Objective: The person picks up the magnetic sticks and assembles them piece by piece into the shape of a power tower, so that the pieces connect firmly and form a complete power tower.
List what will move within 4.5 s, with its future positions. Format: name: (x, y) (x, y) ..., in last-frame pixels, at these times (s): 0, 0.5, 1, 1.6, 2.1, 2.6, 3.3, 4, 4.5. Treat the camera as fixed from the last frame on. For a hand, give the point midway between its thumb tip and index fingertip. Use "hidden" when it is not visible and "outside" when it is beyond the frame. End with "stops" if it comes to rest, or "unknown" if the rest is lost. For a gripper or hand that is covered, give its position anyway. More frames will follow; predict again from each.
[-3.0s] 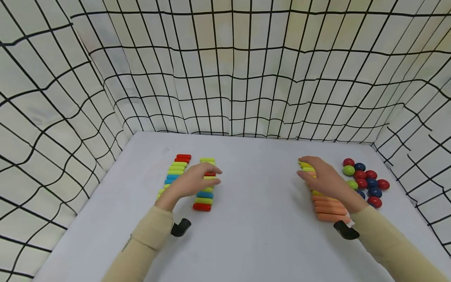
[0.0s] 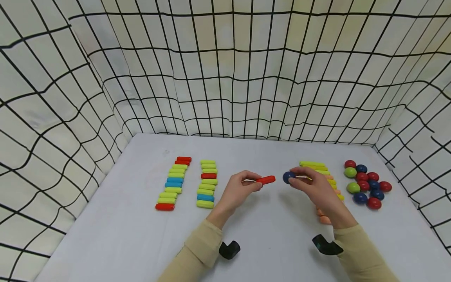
short red magnetic stick: (266, 180) (266, 186) (260, 198) (257, 191) (259, 194) (260, 196) (267, 192) (267, 193) (266, 199)
dark blue magnetic ball: (289, 178) (270, 173) (259, 182) (245, 182) (247, 188) (246, 188) (253, 187) stops
red magnetic ball: (374, 204) (374, 204) (374, 204) (374, 204) (373, 203) (375, 200) (297, 195) (281, 196) (277, 208)
left hand: (252, 181) (254, 180) (253, 180) (241, 182) (244, 191) (244, 192) (251, 189) stops
right hand: (280, 176) (262, 169) (270, 177) (358, 185) (366, 195) (362, 195) (285, 191) (270, 194) (262, 201)

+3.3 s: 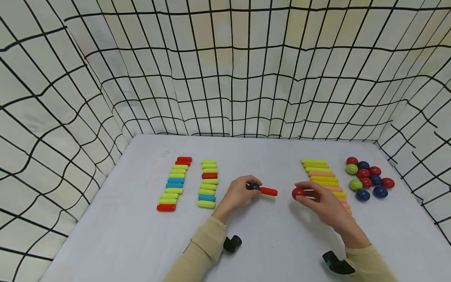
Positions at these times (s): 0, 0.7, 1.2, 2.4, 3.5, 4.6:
dark blue magnetic ball: (254, 186) (254, 187) (256, 189) (262, 186) (262, 180) (251, 191)
red magnetic ball: (298, 193) (283, 195) (279, 207) hidden (283, 197) hidden
short lime green magnetic stick: (206, 204) (206, 204) (206, 204) (206, 204) (234, 201) (249, 208)
left hand: (252, 188) (252, 188) (253, 191) (235, 194) (227, 202) (248, 189)
right hand: (287, 190) (271, 193) (263, 200) (264, 194) (264, 188) (257, 191)

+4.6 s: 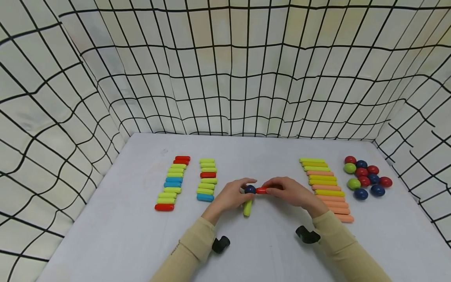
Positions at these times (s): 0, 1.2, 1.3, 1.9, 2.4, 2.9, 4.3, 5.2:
short red magnetic stick: (262, 190) (255, 181) (253, 179) (252, 180) (252, 181) (253, 181) (252, 182) (248, 180)
red magnetic ball: hidden (263, 173) (259, 172) (258, 171) (258, 172) (257, 172) (256, 174) (248, 171)
short lime green magnetic stick: (247, 208) (255, 203) (256, 201) (255, 201) (256, 202) (255, 202) (257, 201) (262, 193)
dark blue magnetic ball: (361, 193) (361, 193) (361, 193) (361, 193) (360, 192) (367, 192) (271, 206) (276, 192)
left hand: (247, 188) (245, 198) (244, 198) (242, 196) (242, 197) (242, 197) (245, 201) (246, 194)
right hand: (256, 190) (356, 182) (366, 185) (360, 192) (356, 191) (361, 189) (261, 206) (267, 191)

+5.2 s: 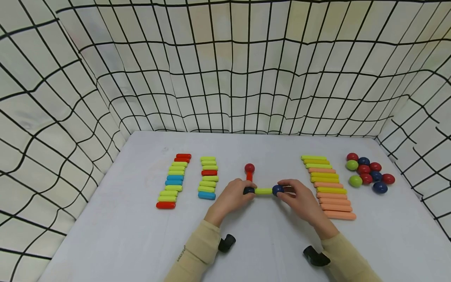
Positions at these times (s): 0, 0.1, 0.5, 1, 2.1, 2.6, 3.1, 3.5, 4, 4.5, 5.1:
short red magnetic stick: (249, 178) (249, 178) (250, 180) (255, 186) (265, 207) (266, 208) (261, 208) (263, 201) (264, 198) (264, 197) (261, 188)
dark blue magnetic ball: (249, 190) (249, 191) (252, 194) (261, 199) (279, 206) (279, 204) (275, 204) (278, 199) (279, 197) (279, 198) (273, 195)
red magnetic ball: (249, 168) (248, 169) (248, 170) (249, 176) (250, 206) (251, 213) (247, 213) (248, 203) (249, 197) (250, 194) (250, 180)
short lime green magnetic stick: (264, 191) (264, 192) (265, 193) (272, 193) (276, 190) (272, 189) (267, 189) (272, 184) (271, 182) (270, 184) (273, 181)
dark blue magnetic ball: (278, 190) (278, 190) (278, 191) (286, 188) (275, 180) (267, 180) (263, 179) (271, 174) (267, 174) (265, 174) (274, 171)
short light blue magnetic stick: (206, 196) (206, 196) (206, 196) (206, 196) (209, 202) (236, 187) (255, 184) (259, 179) (259, 181) (259, 184) (262, 176)
left hand: (247, 192) (247, 192) (246, 193) (244, 200) (202, 201) (227, 188) (244, 183) (245, 183) (244, 191) (243, 192) (235, 183)
right hand: (269, 189) (269, 189) (264, 191) (254, 199) (263, 205) (262, 204) (258, 204) (261, 197) (262, 197) (262, 198) (258, 193)

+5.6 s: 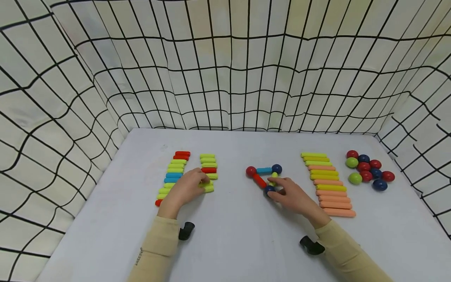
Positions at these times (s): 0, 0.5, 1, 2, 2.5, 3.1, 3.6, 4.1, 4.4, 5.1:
short red magnetic stick: (259, 181) (258, 181) (252, 174) (249, 175) (252, 183) (262, 176) (261, 175) (261, 179) (261, 183) (253, 175)
dark blue magnetic ball: (269, 191) (265, 192) (243, 185) (238, 183) (239, 182) (256, 163) (256, 164) (256, 166) (259, 170) hidden
red magnetic ball: (251, 172) (250, 171) (258, 166) (260, 169) (265, 184) (266, 185) (266, 187) (265, 191) (261, 196) (243, 181)
short lime green magnetic stick: (273, 179) (272, 181) (258, 186) (251, 188) (245, 193) (249, 172) (248, 172) (248, 174) (249, 176) (252, 163)
dark blue magnetic ball: (277, 169) (276, 169) (272, 186) (264, 193) (251, 207) (241, 182) (239, 182) (238, 184) (237, 183) (242, 158)
short light blue magnetic stick: (264, 171) (263, 171) (265, 176) (262, 181) (259, 195) (254, 183) (253, 183) (252, 187) (249, 189) (242, 164)
short lime green magnetic stick: (208, 189) (208, 191) (236, 180) (239, 173) (239, 174) (257, 156) (258, 157) (258, 159) (262, 163) (267, 161)
short lime green magnetic stick: (208, 182) (208, 182) hidden hidden (211, 185) (239, 176) (240, 172) (239, 175) (238, 174) (242, 150)
short lime green magnetic stick: (211, 176) (211, 176) (211, 176) (211, 176) (211, 176) hidden hidden (213, 177) (218, 183) (243, 170)
left hand: (199, 186) (201, 191) (227, 182) (212, 179) (203, 185) (230, 176) (222, 172) (203, 179) (208, 185) (235, 172)
right hand: (259, 187) (266, 177) (260, 187) (255, 169) (253, 188) (256, 187) (255, 171) (247, 167) (249, 169) (254, 168)

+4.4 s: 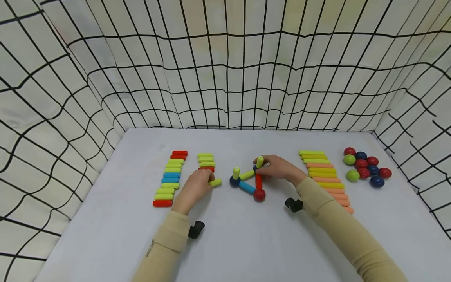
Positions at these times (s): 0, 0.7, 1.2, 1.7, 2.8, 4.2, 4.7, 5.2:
short red magnetic stick: (259, 182) (251, 174) (251, 174) (252, 174) (267, 178) stops
red magnetic ball: (259, 195) (241, 180) (241, 181) (242, 182) (273, 191) stops
short lime green magnetic stick: (247, 175) (250, 162) (251, 162) (250, 163) (255, 175) stops
dark blue magnetic ball: (235, 182) (239, 157) (239, 158) (238, 159) (246, 185) stops
short light blue magnetic stick: (247, 188) (240, 163) (240, 163) (240, 164) (259, 188) stops
short lime green magnetic stick: (236, 173) (240, 149) (240, 149) (240, 151) (247, 177) stops
short lime green magnetic stick: (216, 183) (241, 169) (241, 170) (242, 172) (274, 183) stops
lime green magnetic ball: (352, 175) (352, 175) (352, 175) (352, 175) (353, 174) (267, 152) stops
left hand: (206, 184) (232, 172) (231, 172) (212, 166) (238, 180) stops
right hand: (247, 168) (252, 166) (253, 166) (252, 167) (342, 169) (257, 152) (282, 151) (369, 170)

